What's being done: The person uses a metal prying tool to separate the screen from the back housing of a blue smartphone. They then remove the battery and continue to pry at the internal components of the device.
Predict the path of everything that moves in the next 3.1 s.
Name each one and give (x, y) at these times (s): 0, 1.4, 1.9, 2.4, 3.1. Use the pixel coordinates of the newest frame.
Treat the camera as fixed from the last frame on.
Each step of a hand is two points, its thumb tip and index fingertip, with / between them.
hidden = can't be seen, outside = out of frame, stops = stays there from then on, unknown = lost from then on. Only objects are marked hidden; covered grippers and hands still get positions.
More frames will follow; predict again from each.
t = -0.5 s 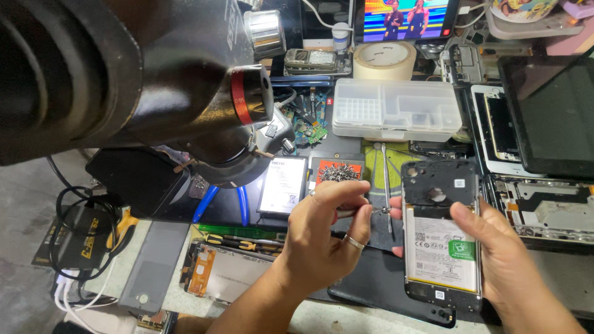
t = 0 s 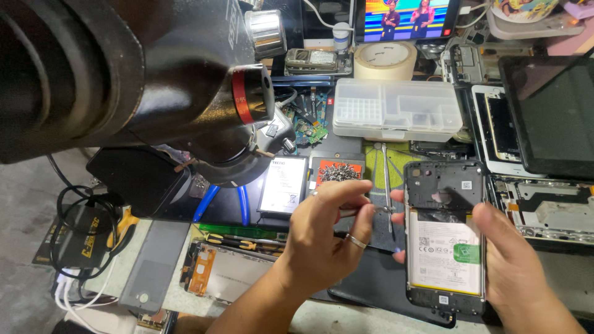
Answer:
opened smartphone with exposed battery: (445, 238) (422, 259) stops
metal prying tool: (368, 210) (390, 211) (374, 206) (386, 206) (380, 208)
left hand: (369, 207)/(361, 183) (391, 229)/(381, 211) (394, 228)/(369, 195) (394, 223)/(376, 201) (391, 227)/(372, 194)
right hand: (481, 201)/(419, 186) (463, 219)/(399, 196) (464, 213)/(404, 198) stops

